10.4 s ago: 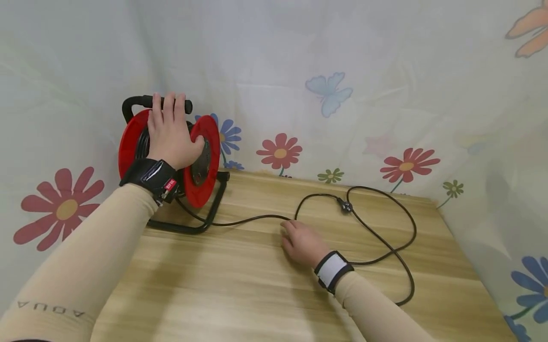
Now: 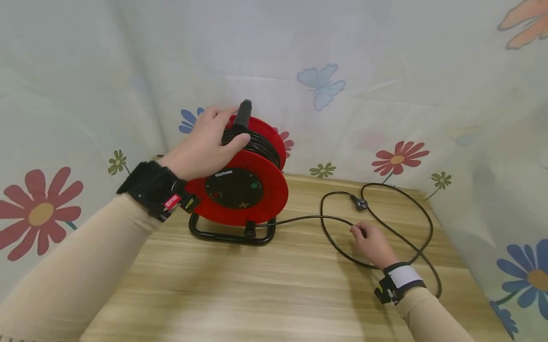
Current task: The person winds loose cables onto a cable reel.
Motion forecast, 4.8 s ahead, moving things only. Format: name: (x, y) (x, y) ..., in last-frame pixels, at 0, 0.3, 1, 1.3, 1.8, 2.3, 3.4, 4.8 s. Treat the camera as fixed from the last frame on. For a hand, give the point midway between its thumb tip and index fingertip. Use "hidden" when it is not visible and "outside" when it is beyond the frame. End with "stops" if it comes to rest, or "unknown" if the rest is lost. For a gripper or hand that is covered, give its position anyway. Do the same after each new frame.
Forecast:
black power cable with plug: (353, 225) (352, 225) (352, 226) (351, 227) (350, 227) (352, 232) (375, 234) (369, 238)
left hand: (248, 125) (225, 163) (255, 232) (259, 233) (260, 232) (254, 233) (241, 234) (227, 228)
right hand: (354, 227) (353, 227) (353, 229) (352, 230) (352, 230) (354, 234) (392, 242) (377, 242)

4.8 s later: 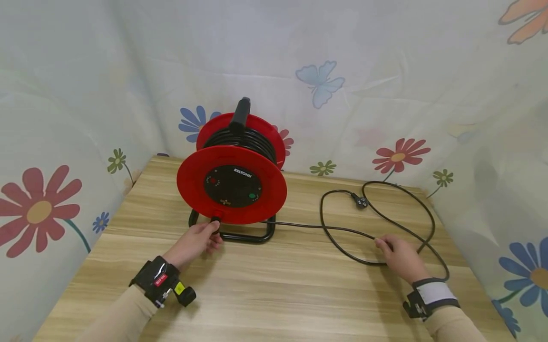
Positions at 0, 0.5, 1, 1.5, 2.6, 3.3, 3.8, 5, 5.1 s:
black power cable with plug: (370, 237) (368, 237) (364, 236) (361, 235) (352, 235) (348, 235) (343, 235) (331, 235) (329, 236)
left hand: (226, 227) (222, 224) (216, 221) (211, 219) (204, 212) (198, 204) (196, 200) (195, 185) (195, 185)
right hand: (377, 240) (373, 239) (367, 238) (364, 238) (356, 238) (350, 237) (346, 237) (333, 237) (332, 237)

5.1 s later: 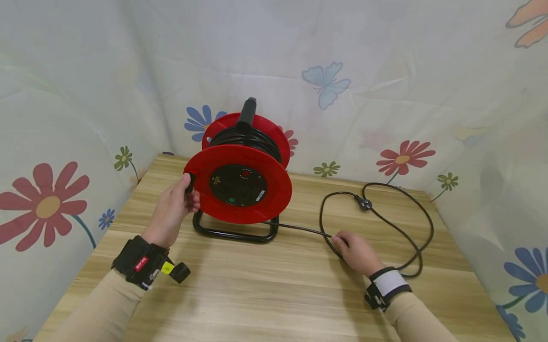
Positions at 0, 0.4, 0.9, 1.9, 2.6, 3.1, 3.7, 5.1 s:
black power cable with plug: (332, 237) (328, 236) (324, 236) (321, 227) (321, 226) (326, 238) (370, 243) (369, 238)
left hand: (201, 184) (202, 182) (206, 177) (218, 170) (224, 169) (224, 168) (224, 169) (231, 168)
right hand: (335, 239) (331, 239) (326, 239) (313, 239) (307, 239) (328, 245) (394, 252) (385, 245)

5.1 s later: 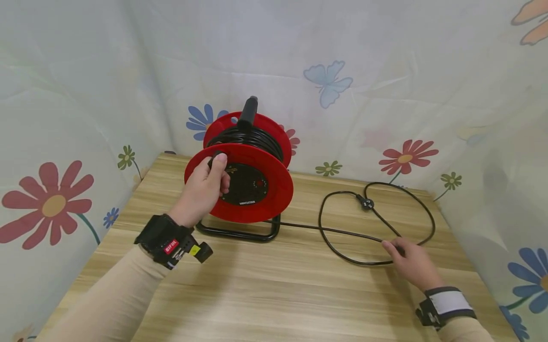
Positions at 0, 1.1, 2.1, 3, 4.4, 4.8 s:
black power cable with plug: (371, 237) (368, 240) (366, 241) (362, 238) (354, 237) (349, 236)
left hand: (232, 168) (248, 169) (256, 170) (264, 173) (278, 179) (282, 182)
right hand: (386, 244) (377, 245) (372, 244) (367, 241) (358, 240) (353, 238)

